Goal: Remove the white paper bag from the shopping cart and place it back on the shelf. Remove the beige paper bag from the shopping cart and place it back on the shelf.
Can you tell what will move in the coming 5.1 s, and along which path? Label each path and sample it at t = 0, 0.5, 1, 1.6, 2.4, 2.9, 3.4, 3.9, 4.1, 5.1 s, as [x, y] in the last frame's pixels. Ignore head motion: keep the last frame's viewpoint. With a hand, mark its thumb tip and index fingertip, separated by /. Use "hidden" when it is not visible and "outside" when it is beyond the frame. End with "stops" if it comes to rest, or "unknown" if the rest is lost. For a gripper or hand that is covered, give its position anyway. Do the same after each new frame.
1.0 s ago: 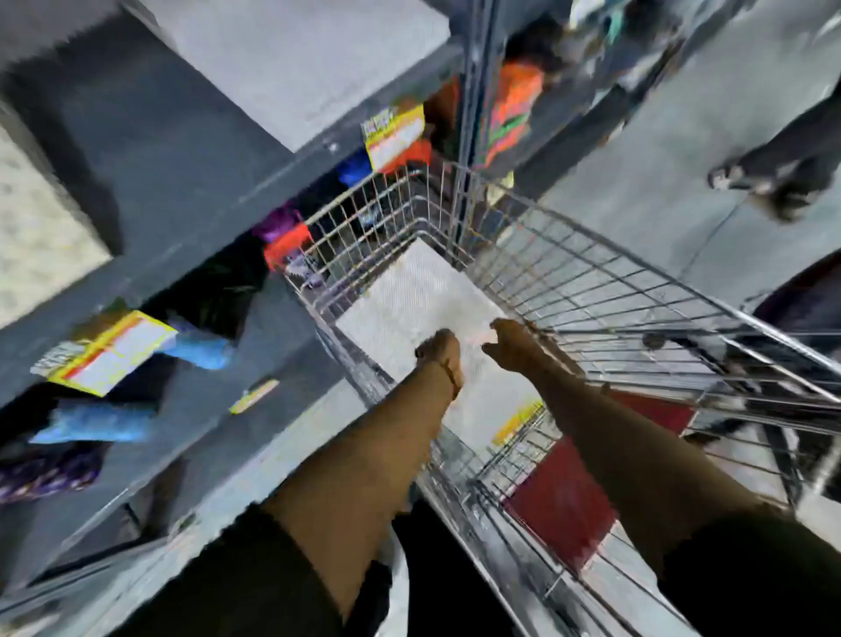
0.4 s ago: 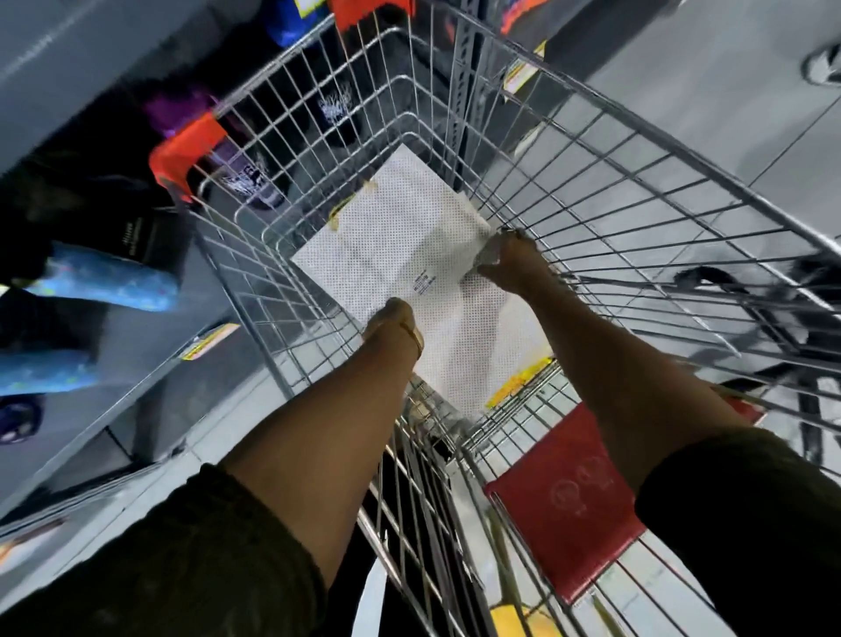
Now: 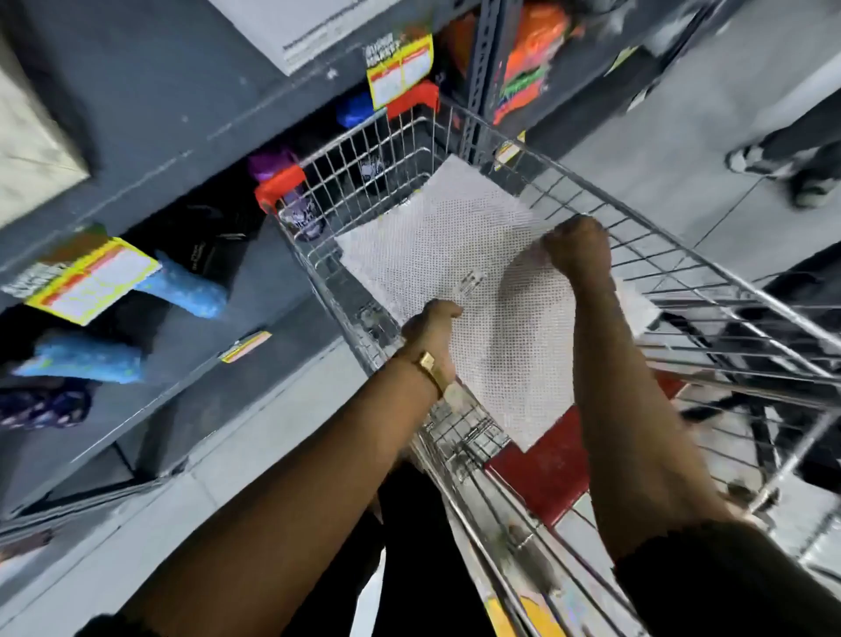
white dotted paper bag: [489, 294] [468, 184] [232, 118] outside outside stops
beige patterned paper bag: hidden hidden [463, 319] [463, 319] [463, 319] [450, 319] [471, 301] [311, 96] [93, 94] outside
left hand: [469, 308]/[451, 317] [323, 326]/[244, 203] [123, 238]/[45, 138] outside [425, 201]/[374, 157] unknown
right hand: [553, 240]/[557, 244] [797, 198]/[799, 130] [491, 93]/[508, 20] outside [475, 220]/[488, 209] [505, 321]/[512, 323] [545, 281]/[534, 280] [449, 137]/[449, 72] [202, 133]/[194, 63] outside

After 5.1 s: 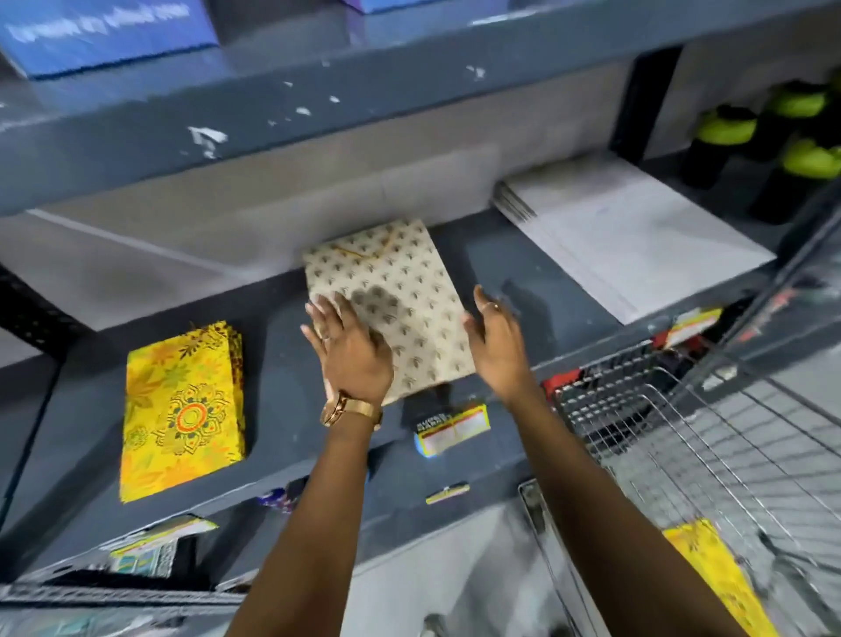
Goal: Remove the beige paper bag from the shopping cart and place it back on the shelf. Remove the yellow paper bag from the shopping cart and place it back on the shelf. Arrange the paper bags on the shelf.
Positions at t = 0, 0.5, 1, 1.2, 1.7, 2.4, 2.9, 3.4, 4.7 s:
beige patterned paper bag: [388, 309] [410, 312] [410, 312] [410, 312] [410, 312] [410, 312] [410, 312] [410, 312] [390, 312]
yellow floral paper bag: [716, 578] [716, 578] [707, 587] [706, 588] [781, 530] [309, 451] [148, 413] [162, 413] [172, 410]
left hand: [369, 333]/[331, 295] [758, 497]/[725, 480] [701, 625]/[719, 625] [713, 618]/[700, 620] [734, 544]/[741, 539] [244, 534]/[234, 459] [144, 522]/[120, 434] [158, 495]/[145, 467] [376, 417]/[339, 384]
right hand: [468, 314]/[480, 290] [753, 489]/[748, 472] [753, 616]/[762, 601] [758, 619]/[757, 606] outside/[831, 572] [361, 523]/[360, 480] [210, 443]/[210, 415] [206, 485]/[230, 432] [469, 388]/[477, 336]

